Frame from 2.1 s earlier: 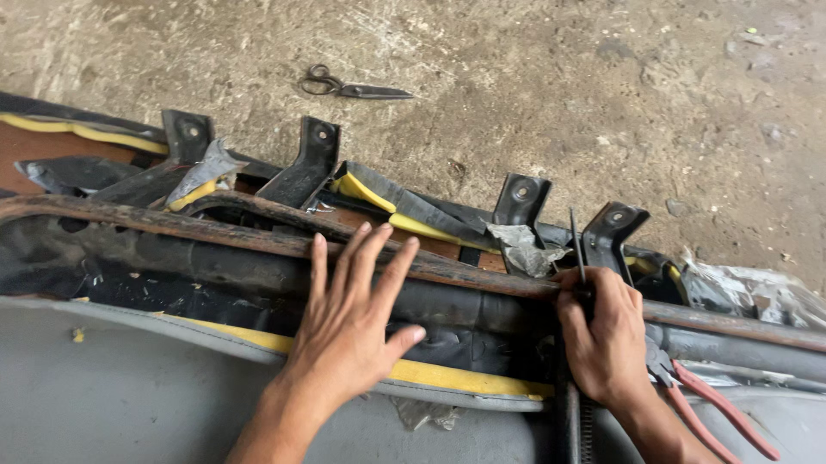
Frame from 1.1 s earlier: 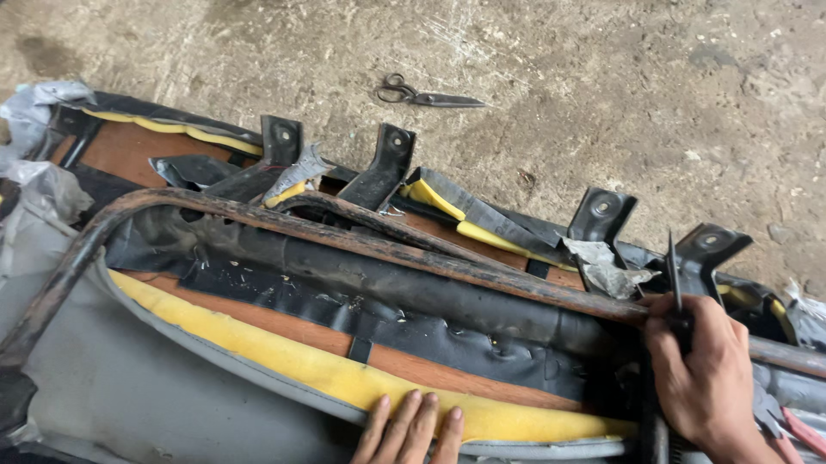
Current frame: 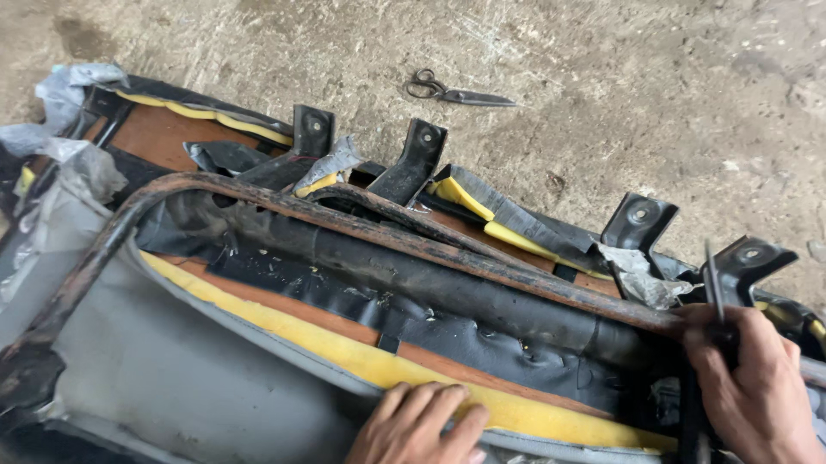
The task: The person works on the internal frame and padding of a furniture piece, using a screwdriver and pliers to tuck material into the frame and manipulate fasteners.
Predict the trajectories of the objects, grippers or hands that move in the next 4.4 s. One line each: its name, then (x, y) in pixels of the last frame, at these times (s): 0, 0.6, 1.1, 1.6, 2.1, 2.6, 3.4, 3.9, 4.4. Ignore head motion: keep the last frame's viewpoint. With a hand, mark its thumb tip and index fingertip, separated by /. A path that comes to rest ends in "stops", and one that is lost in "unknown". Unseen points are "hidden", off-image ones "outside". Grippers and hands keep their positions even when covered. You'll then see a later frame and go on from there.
black-handled screwdriver: (719, 312) (516, 332) (498, 330) (510, 327) (511, 331) (506, 327) (499, 323) (504, 331) (511, 336)
grey vinyl seat cover with yellow foam lining: (368, 371) (355, 373) (346, 358) (359, 343) (357, 332) (357, 335) (353, 348) (359, 342) (360, 307)
left hand: (483, 455)/(480, 407) (478, 427)/(477, 411) (504, 413)/(475, 334) (503, 390)/(481, 317) (493, 374)/(485, 322) (484, 385)/(478, 316) (483, 384)/(485, 337) (478, 383)/(478, 329) (491, 341)/(481, 330)
right hand: (693, 334)/(700, 318) (521, 362)/(518, 327) (519, 361)/(501, 319) (508, 345)/(519, 316) (507, 347)/(532, 329) (505, 347)/(526, 331) (513, 343)/(512, 312) (503, 355)/(511, 321) (505, 357)/(514, 328)

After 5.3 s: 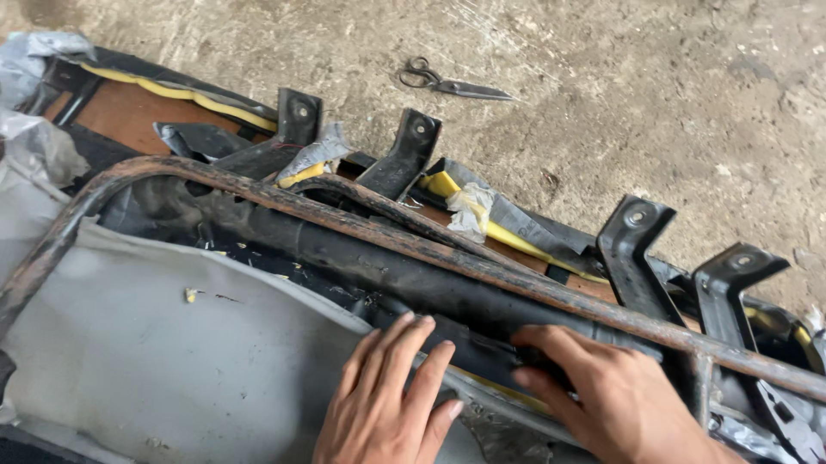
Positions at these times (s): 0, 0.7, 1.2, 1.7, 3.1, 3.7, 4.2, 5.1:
black-handled screwdriver: (524, 353) (505, 354) (490, 360) (546, 366) (527, 353) (532, 347) (534, 352) (539, 370)
grey vinyl seat cover with yellow foam lining: (342, 320) (343, 356) (340, 358) (334, 361) (334, 358) (327, 356) (333, 357) (333, 368)
left hand: (453, 410)/(441, 351) (450, 398)/(461, 334) (446, 402)/(446, 332) (436, 401)/(439, 353) (468, 394)/(474, 347) (466, 394)/(457, 357) (472, 391)/(464, 360) (464, 397)/(460, 378)
right hand: (520, 377)/(525, 341) (509, 376)/(499, 358) (505, 395)/(471, 341) (553, 396)/(549, 359) (562, 386)/(533, 347) (550, 376)/(542, 347) (555, 381)/(538, 352) (531, 385)/(531, 361)

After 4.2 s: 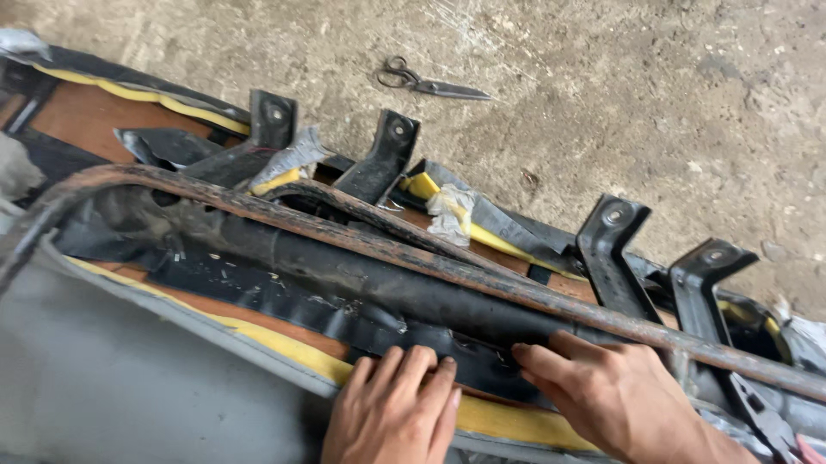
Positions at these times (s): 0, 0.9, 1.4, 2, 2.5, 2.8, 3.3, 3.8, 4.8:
black-handled screwdriver: (516, 354) (522, 374) (515, 373) (513, 365) (507, 360) (508, 360) (524, 363) (521, 357) (523, 366)
left hand: (455, 398)/(446, 366) (448, 405)/(443, 385) (438, 392)/(422, 383) (436, 391)/(436, 362) (430, 384)/(417, 365) (419, 383)/(407, 376) (404, 392)/(402, 382) (420, 392)/(427, 339) (434, 380)/(443, 328)
right hand: (537, 383)/(521, 355) (515, 389)/(514, 364) (524, 410)/(514, 379) (518, 384)/(515, 359) (515, 389)/(510, 359) (519, 392)/(514, 358) (550, 409)/(523, 370) (530, 379)/(530, 358) (527, 382)/(522, 351)

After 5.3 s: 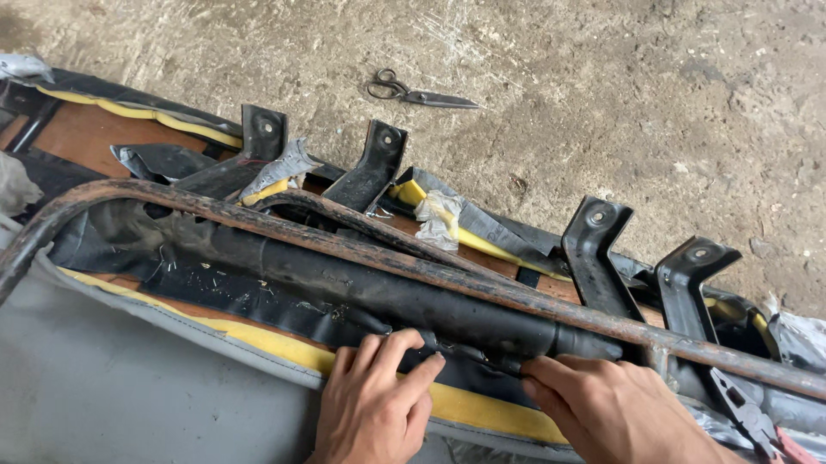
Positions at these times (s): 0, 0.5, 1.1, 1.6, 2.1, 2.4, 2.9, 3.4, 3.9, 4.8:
black-handled screwdriver: (519, 366) (511, 380) (516, 378) (554, 371) (552, 385) (552, 378) (548, 356) (542, 354) (548, 358) (542, 351)
grey vinyl seat cover with yellow foam lining: (299, 361) (301, 360) (298, 359) (304, 363) (310, 358) (308, 363) (313, 365) (314, 362) (315, 361) (319, 358)
left hand: (421, 390)/(436, 357) (420, 387)/(437, 359) (431, 397)/(434, 379) (487, 454)/(480, 424) (487, 444)/(471, 423) (486, 449)/(472, 413) (489, 446)/(476, 412) (487, 445)/(476, 411) (488, 445)/(477, 410) (487, 438)/(481, 404)
right hand: (536, 396)/(545, 388) (505, 401)/(514, 382) (520, 411)/(519, 380) (563, 392)/(570, 371) (557, 411)/(561, 387) (558, 396)/(577, 394) (552, 376)/(566, 373) (546, 369)/(557, 364) (549, 372)/(571, 369) (544, 360)/(555, 356)

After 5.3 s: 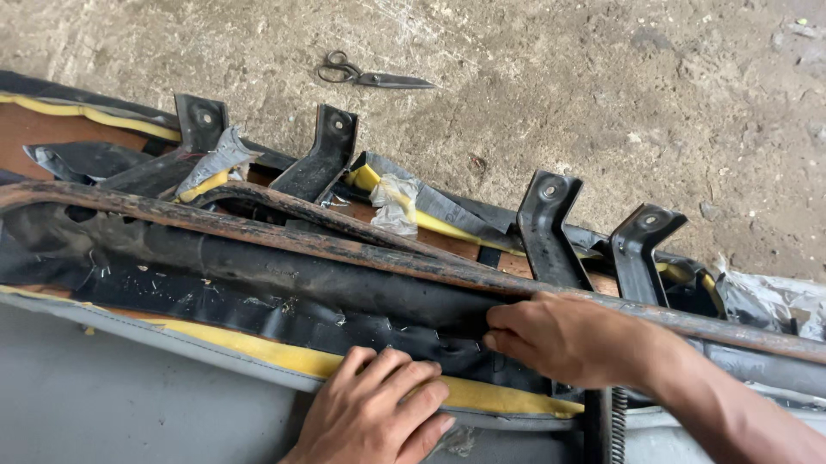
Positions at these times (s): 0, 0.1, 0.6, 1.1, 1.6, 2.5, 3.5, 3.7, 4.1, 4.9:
black-handled screwdriver: (493, 334) (492, 330) (497, 340) (487, 348) (502, 347) (576, 344) (484, 414) (536, 285) (528, 272) (517, 267)
grey vinyl seat cover with yellow foam lining: (261, 361) (259, 361) (261, 361) (257, 363) (258, 363) (259, 391) (294, 357) stops
left hand: (446, 421)/(438, 389) (447, 424)/(437, 391) (444, 426)/(434, 397) (442, 428)/(432, 402) (443, 426)/(437, 385) (446, 427)/(434, 432) (474, 408)/(492, 384) (486, 400)/(487, 389) (490, 402)/(476, 397) (488, 400)/(474, 397)
right hand: (487, 340)/(500, 340) (490, 341)/(503, 344) (490, 346)/(505, 365) (492, 365)/(495, 353) (521, 382)/(503, 351) (574, 358)/(577, 338) (493, 446)/(486, 431) (564, 266)/(520, 272) (534, 211)/(509, 227) (510, 199)/(490, 217)

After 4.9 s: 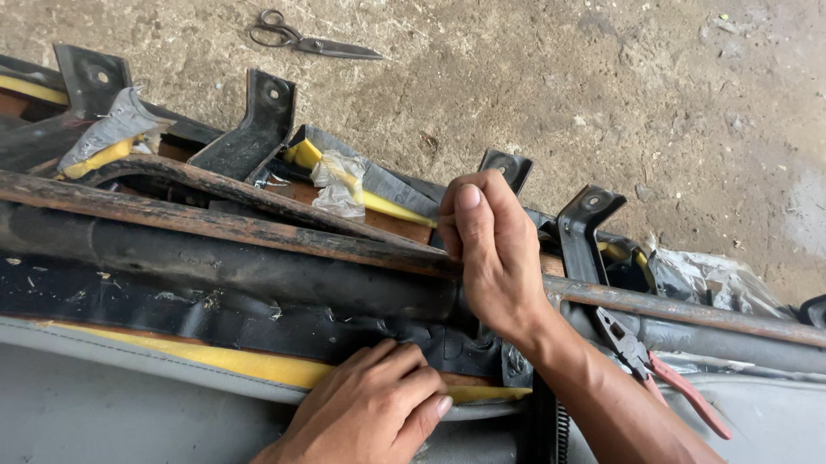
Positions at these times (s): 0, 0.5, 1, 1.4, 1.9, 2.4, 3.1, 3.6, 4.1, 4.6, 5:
black-handled screwdriver: (475, 264) (476, 261) (483, 262) (474, 263) (485, 265) (444, 266) (414, 290) (427, 308) (408, 343) (411, 337) (420, 329)
grey vinyl seat cover with yellow foam lining: (222, 367) (222, 371) (225, 370) (220, 366) (219, 360) (225, 368) (231, 357) (227, 332) (220, 363) (222, 354) (224, 355)
left hand: (444, 407)/(429, 402) (445, 407)/(430, 405) (448, 410)/(435, 406) (447, 406)/(432, 402) (442, 402)/(430, 396) (444, 405)/(430, 398) (436, 415)/(442, 365) (425, 334)/(432, 307) (387, 371)/(413, 345) (391, 359)/(412, 338) (405, 352)/(419, 337)
right hand: (468, 189)/(447, 208) (453, 179)/(454, 185) (471, 178)/(455, 206) (451, 172)/(437, 211) (484, 164)/(471, 211) (391, 188)/(405, 223) (379, 252)/(364, 249) (429, 227)/(379, 192) (468, 212)/(468, 207) stops

